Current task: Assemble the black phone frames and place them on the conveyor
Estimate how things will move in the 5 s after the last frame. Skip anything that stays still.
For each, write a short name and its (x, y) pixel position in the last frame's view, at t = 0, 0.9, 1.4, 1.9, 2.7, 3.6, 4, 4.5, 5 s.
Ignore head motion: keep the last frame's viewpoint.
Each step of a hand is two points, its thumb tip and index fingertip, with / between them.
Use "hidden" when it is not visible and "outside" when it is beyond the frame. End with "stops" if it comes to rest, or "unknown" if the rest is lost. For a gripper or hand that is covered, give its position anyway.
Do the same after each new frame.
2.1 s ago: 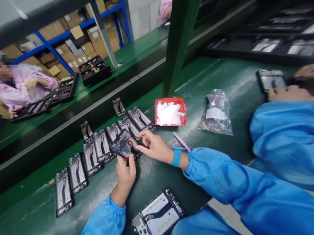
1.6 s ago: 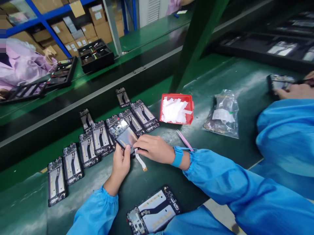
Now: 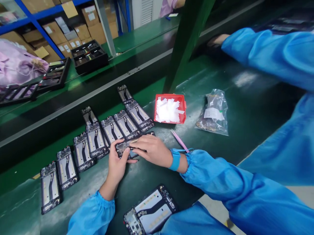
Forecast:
black phone frame: (133, 145) (134, 147) (134, 146) (128, 142) (132, 144) (132, 147) (131, 149) (132, 156) (134, 162)
left hand: (130, 148)/(122, 141) (130, 148)/(125, 142) (131, 149)/(124, 142) (120, 146)/(115, 142) (126, 150)/(118, 144) (128, 156)/(119, 151) (125, 147)/(119, 144) (128, 150)/(124, 142) (135, 154)/(129, 145)
right hand: (133, 149)/(130, 146) (135, 149)/(131, 146) (134, 149)/(129, 145) (145, 134)/(140, 124) (135, 141)/(138, 125) (129, 152)/(133, 130) (133, 146)/(135, 138) (135, 148)/(134, 144) (131, 152)/(131, 149)

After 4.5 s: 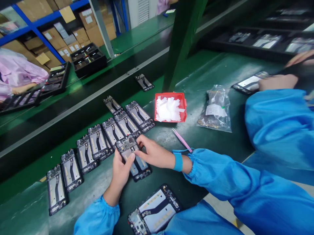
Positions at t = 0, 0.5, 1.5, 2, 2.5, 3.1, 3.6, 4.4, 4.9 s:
black phone frame: (133, 157) (136, 163) (122, 159) (101, 137) (66, 139) stops
black phone frame: (154, 211) (154, 211) (154, 211) (154, 211) (154, 211) (140, 183) (140, 162) (141, 163) (137, 158)
left hand: (129, 151)/(126, 143) (136, 154)/(130, 146) (120, 149)/(115, 143) (97, 143)/(94, 135) (50, 138)/(44, 137) (123, 147)/(126, 144) (120, 147)/(128, 144) (130, 150)/(131, 149) (127, 151)/(130, 149)
right hand: (137, 149)/(136, 144) (133, 153)/(132, 150) (131, 162)/(130, 158) (131, 160)/(130, 162) (133, 168)/(135, 169) (147, 202)/(126, 178) (133, 159)/(130, 157) (141, 154)/(136, 157) (137, 153)/(135, 153)

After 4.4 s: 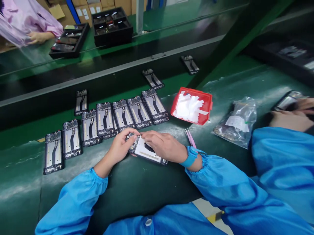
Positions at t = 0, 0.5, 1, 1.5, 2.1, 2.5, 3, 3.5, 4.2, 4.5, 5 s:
black phone frame: (149, 149) (146, 143) (148, 140) (153, 138) (150, 137) (150, 138) (150, 137) (152, 138) (148, 135) (152, 138) (151, 137)
left hand: (138, 135)/(138, 134) (136, 135)/(137, 134) (141, 140)/(141, 140) (143, 140)/(138, 129) (142, 140)/(137, 129) (142, 140)/(137, 131) (141, 140)/(136, 130) (142, 140)/(137, 132) (138, 136)/(132, 130) (139, 142)/(133, 134) (138, 138)/(131, 132)
right hand: (149, 141)/(142, 143) (145, 139)/(142, 138) (145, 137)/(143, 139) (144, 136)/(144, 138) (146, 139)/(142, 137) (146, 140)/(142, 138) (144, 139)/(141, 137) (146, 139)/(142, 138) (148, 137)/(147, 127) (143, 136)/(149, 131) (146, 138)/(144, 131)

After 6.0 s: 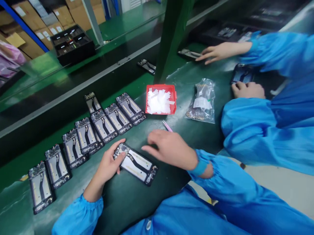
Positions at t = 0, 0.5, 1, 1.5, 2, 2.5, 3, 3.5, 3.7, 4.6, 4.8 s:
black phone frame: (135, 163) (151, 167) (152, 164) (151, 166) (151, 165) (153, 166) (153, 166) (152, 166) (153, 165) (144, 161) (140, 163)
pink tweezers: (168, 127) (176, 141) (168, 156) (161, 156) (161, 163) (164, 155) (164, 156) (165, 144) (163, 139) (158, 148) (158, 148)
left hand: (128, 151)/(126, 139) (140, 154)/(139, 142) (142, 161)/(140, 142) (143, 162)/(141, 143) (142, 162)/(140, 145) (143, 168)/(146, 155) (143, 167)/(145, 155) (141, 166)/(145, 153) (141, 165)/(146, 153) (132, 158)/(129, 149) (123, 156)/(122, 149)
right hand: (145, 147)/(152, 143) (171, 141)/(174, 145) (154, 153)/(151, 154) (147, 153)/(145, 155) (147, 155)/(145, 156) (149, 151)/(147, 153) (149, 152)/(147, 154) (151, 141)/(154, 150) (151, 140)/(162, 150) (150, 172)/(145, 149) (141, 172)/(141, 143)

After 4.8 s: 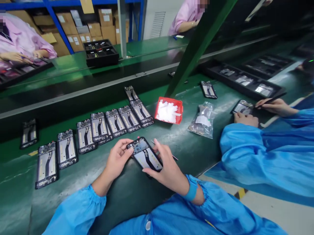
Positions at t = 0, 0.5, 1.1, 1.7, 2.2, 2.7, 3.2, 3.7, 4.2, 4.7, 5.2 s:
black phone frame: (146, 156) (129, 156) (131, 157) (129, 161) (130, 161) (130, 161) (127, 153) (131, 157) (134, 157) (138, 157) (147, 162)
pink tweezers: (169, 153) (169, 153) (169, 153) (169, 153) (169, 153) (169, 153) (169, 153) (169, 153) (169, 153) (168, 145) (168, 138)
left hand: (132, 147)/(131, 142) (122, 137)/(122, 131) (122, 137)/(123, 131) (123, 138)/(124, 132) (122, 139)/(124, 132) (123, 139)/(124, 132) (116, 139)/(116, 135) (121, 140)/(120, 136) (126, 144)/(123, 135) (132, 149)/(128, 139) (138, 153)/(134, 142)
right hand: (145, 165)/(151, 138) (127, 158)/(122, 139) (125, 161)/(124, 139) (125, 166)/(123, 140) (126, 165)/(124, 140) (128, 165)/(124, 140) (129, 149)/(129, 150) (130, 144)/(130, 145) (133, 140)/(125, 139) (142, 139)/(145, 141) (162, 141)/(168, 147)

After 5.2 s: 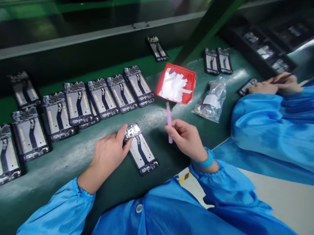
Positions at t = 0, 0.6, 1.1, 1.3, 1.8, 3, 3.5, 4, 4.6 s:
black phone frame: (141, 149) (142, 149) (142, 149) (141, 150) (140, 154) (95, 123) outside outside outside
black phone frame: (24, 90) (24, 90) (24, 90) (24, 90) (24, 90) (24, 90) (24, 90) (46, 55) (115, 69)
pink tweezers: (169, 122) (158, 135) (158, 137) (157, 136) (162, 122) stops
left hand: (130, 139)/(125, 125) (133, 147)/(138, 137) (134, 146)/(138, 137) (134, 146)/(137, 137) (127, 140)/(131, 136) (104, 137)/(90, 118) outside (58, 70)/(48, 68) (91, 82)/(60, 59)
right hand: (163, 127)/(168, 133) (144, 131)/(141, 135) (142, 134)/(139, 136) (142, 132)/(140, 135) (152, 128)/(164, 123) (116, 143)/(104, 127) (113, 151)/(103, 143) (110, 151)/(107, 147) (113, 138)/(111, 129)

